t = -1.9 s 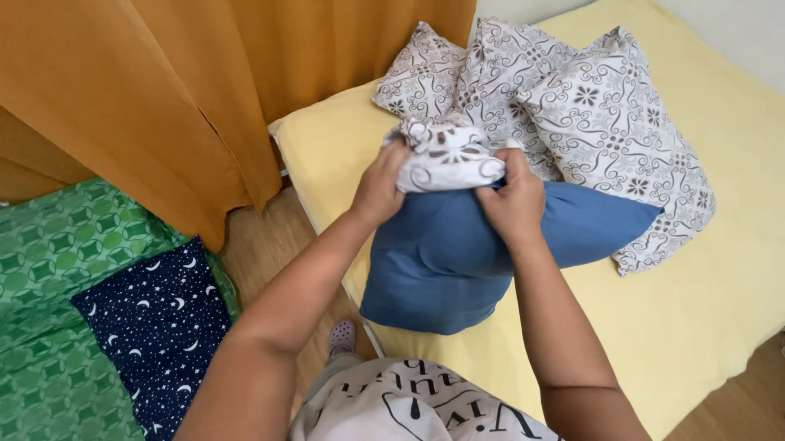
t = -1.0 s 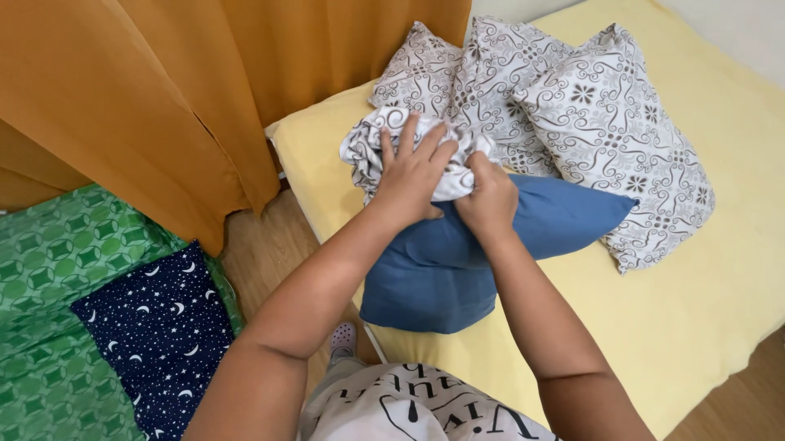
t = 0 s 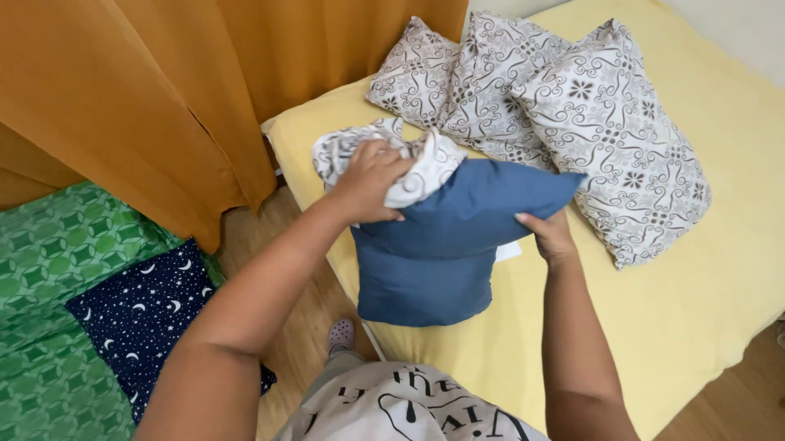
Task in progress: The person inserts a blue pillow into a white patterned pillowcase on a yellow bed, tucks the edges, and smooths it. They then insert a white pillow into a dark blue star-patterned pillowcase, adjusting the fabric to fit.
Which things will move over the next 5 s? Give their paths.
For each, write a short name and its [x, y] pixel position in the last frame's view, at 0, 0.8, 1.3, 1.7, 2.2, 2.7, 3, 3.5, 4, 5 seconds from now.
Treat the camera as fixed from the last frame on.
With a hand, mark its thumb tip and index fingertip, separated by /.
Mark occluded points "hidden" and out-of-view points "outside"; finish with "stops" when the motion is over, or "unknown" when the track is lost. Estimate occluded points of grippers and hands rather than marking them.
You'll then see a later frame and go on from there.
blue pillow: [439, 235] [418, 235] [415, 253] [422, 281] [427, 285] [421, 275] [412, 268] [411, 273] [416, 278] [435, 289]
white patterned pillowcase: [386, 162] [312, 155] [337, 147] [399, 156] [390, 161] [389, 152] [379, 140] [373, 130] [408, 148] [436, 173]
left hand: [398, 222]/[413, 163] [373, 139]/[370, 132] [443, 158]/[439, 149] [449, 235]/[446, 225] [426, 232]/[451, 171] [419, 204]/[441, 192] [425, 179]/[439, 147] [456, 151]/[462, 136] [390, 216]/[392, 179] [393, 241]/[382, 191]
right hand: [518, 218]/[528, 182] [451, 204]/[460, 180] [418, 206]/[425, 185] [450, 174]/[456, 150] [431, 222]/[447, 178] [431, 251]/[469, 191] [434, 203]/[460, 175] [429, 183]/[439, 173] [432, 188]/[439, 177] [473, 221]/[475, 209]

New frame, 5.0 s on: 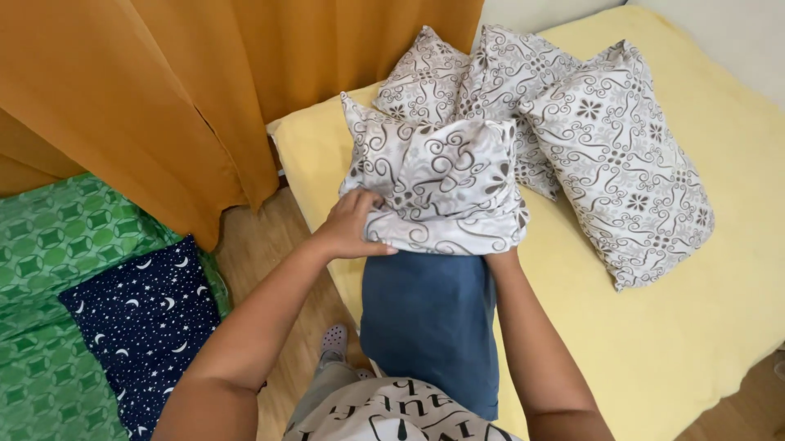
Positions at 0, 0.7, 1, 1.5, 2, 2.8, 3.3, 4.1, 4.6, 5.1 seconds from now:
blue pillow: [429, 300] [427, 307] [428, 311] [451, 321] [408, 261] [395, 293] [396, 290] [391, 283] [393, 288] [397, 301]
white patterned pillowcase: [435, 184] [417, 187] [430, 186] [453, 188] [445, 148] [460, 210] [449, 216] [452, 213] [454, 218] [458, 218]
left hand: [389, 251]/[380, 200] [494, 196]/[494, 193] [480, 228]/[507, 219] [346, 152]/[333, 147] [332, 125]/[332, 116] [333, 158]/[359, 178] [343, 185]/[359, 183] [361, 186]/[374, 192] [361, 191]/[389, 202] [372, 241]/[368, 223]
right hand: [472, 234]/[474, 222] [489, 268]/[485, 251] [491, 273]/[484, 255] [527, 185]/[509, 166] [508, 187]/[500, 174] [550, 221]/[531, 206] [484, 237]/[475, 231] [390, 246]/[423, 168] [460, 203]/[491, 173] [467, 206]/[503, 163]

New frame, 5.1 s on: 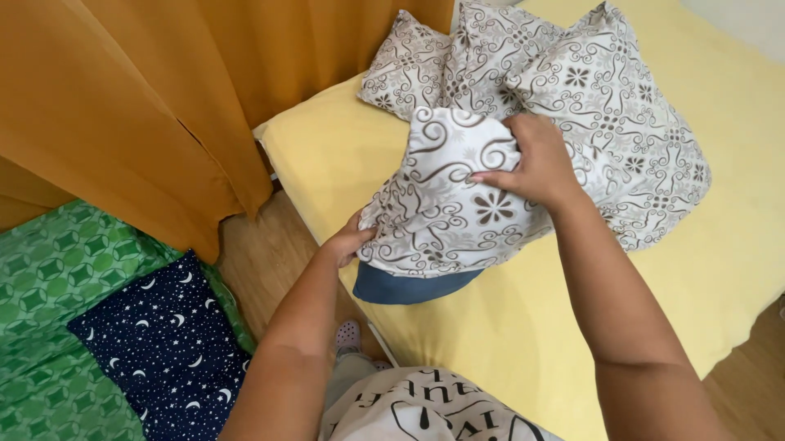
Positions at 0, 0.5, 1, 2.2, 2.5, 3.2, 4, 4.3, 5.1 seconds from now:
blue pillow: [411, 284] [417, 282] [419, 279] [361, 218] [352, 224] [360, 234] [372, 223] [379, 155] [412, 149]
white patterned pillowcase: [464, 196] [460, 192] [457, 196] [496, 241] [495, 250] [493, 258] [499, 269] [498, 253] [451, 268]
left hand: [379, 228]/[372, 211] [372, 222]/[376, 221] [373, 243]/[376, 235] [421, 191]/[432, 190] [418, 229]/[424, 232] [403, 245]/[400, 252] [388, 271]/[386, 267] [384, 208]/[331, 185] [439, 223]/[427, 167]
right hand: [475, 182]/[506, 136] [419, 187]/[469, 111] [458, 173]/[479, 138] [543, 249]/[581, 213] [496, 255]/[528, 206] [466, 276]/[465, 216] [456, 258]/[461, 237] [468, 222]/[481, 206] [470, 237]/[480, 203]

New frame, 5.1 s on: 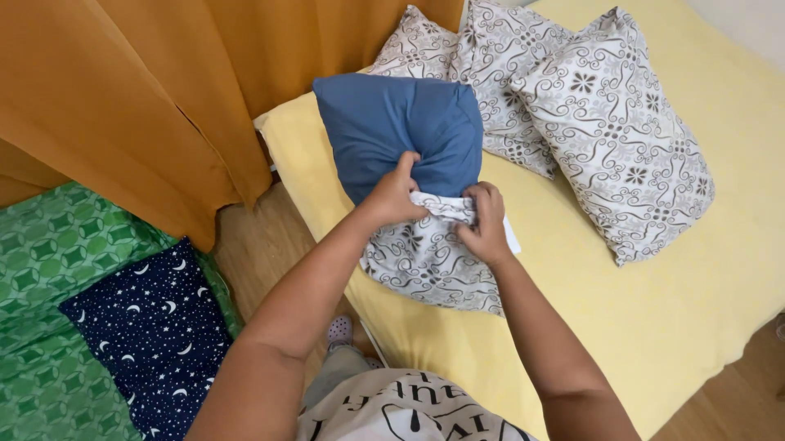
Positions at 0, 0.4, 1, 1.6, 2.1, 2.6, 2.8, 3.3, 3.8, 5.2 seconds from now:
blue pillow: [402, 137] [401, 139] [392, 136] [399, 140] [408, 144] [449, 118] [496, 83] [450, 111] [455, 130] [464, 196]
white patterned pillowcase: [435, 257] [434, 256] [442, 253] [442, 252] [436, 252] [449, 250] [467, 240] [450, 247] [447, 263] [458, 275]
left hand: [426, 213]/[416, 157] [427, 219]/[417, 163] [427, 224]/[428, 168] [421, 236]/[421, 168] [368, 211]/[334, 180] [383, 186]/[392, 166] [384, 181]/[397, 157] [370, 189]/[333, 122] [370, 207]/[383, 167] [386, 229]/[391, 222]
right hand: [455, 227]/[467, 194] [470, 220]/[466, 215] [465, 180]/[467, 160] [462, 155]/[467, 148] [462, 162]/[471, 164] [525, 137]/[527, 132] [629, 95]/[612, 69] [547, 134]/[544, 135] [575, 136]/[567, 152] [446, 200]/[457, 124]

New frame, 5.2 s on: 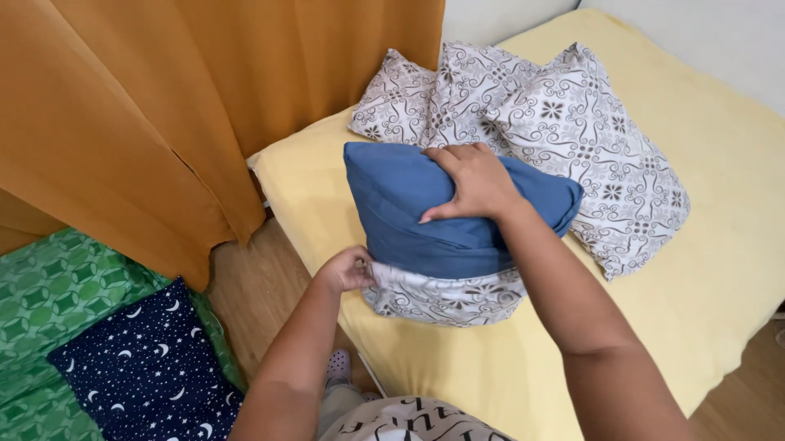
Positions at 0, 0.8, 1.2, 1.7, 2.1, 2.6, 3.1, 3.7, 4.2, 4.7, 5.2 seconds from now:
blue pillow: [444, 220] [453, 230] [457, 241] [472, 222] [460, 228] [465, 237] [466, 227] [463, 201] [458, 180] [455, 183] [448, 172]
white patterned pillowcase: [444, 296] [442, 310] [442, 317] [445, 303] [443, 306] [443, 313] [437, 295] [420, 285] [425, 268] [419, 262] [418, 250]
left hand: [373, 258]/[377, 251] [372, 225]/[380, 230] [379, 240]/[385, 244] [379, 202]/[372, 193] [391, 228]/[399, 245] [387, 191]/[388, 193] [392, 159]/[387, 160] [377, 145]/[385, 150] [376, 145]/[389, 153] [355, 155]/[345, 142] [340, 143]/[346, 142]
right hand: [424, 224]/[429, 155] [451, 227]/[451, 163] [456, 235]/[457, 178] [479, 217]/[481, 164] [471, 223]/[471, 166] [483, 237]/[454, 176] [488, 226]/[454, 177] [433, 236]/[428, 221] [417, 237]/[419, 233] [458, 257]/[468, 247] [492, 236]/[504, 233]

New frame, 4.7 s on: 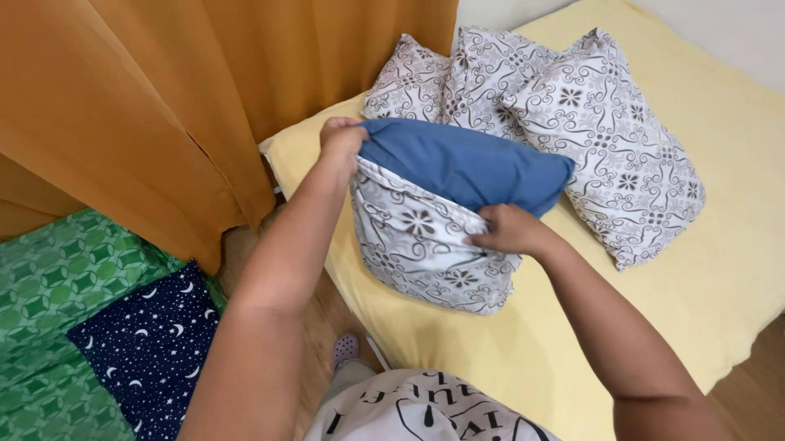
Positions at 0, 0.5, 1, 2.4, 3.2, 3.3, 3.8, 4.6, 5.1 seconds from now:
blue pillow: [469, 165] [461, 154] [452, 153] [444, 175] [501, 78] [496, 118] [442, 177] [465, 82] [481, 18]
white patterned pillowcase: [429, 245] [429, 232] [415, 227] [438, 245] [458, 146] [447, 153] [425, 198] [415, 137] [438, 172]
left hand: [366, 135]/[356, 122] [351, 122]/[357, 121] [346, 107]/[349, 99] [357, 161]/[341, 163] unknown
right hand: [470, 240]/[480, 230] [504, 220]/[517, 217] [502, 246]/[502, 232] [554, 209]/[546, 184] [639, 138]/[636, 131] [566, 184]/[583, 175] [474, 253]/[520, 199] [491, 119]/[504, 99] [502, 45]/[508, 1]

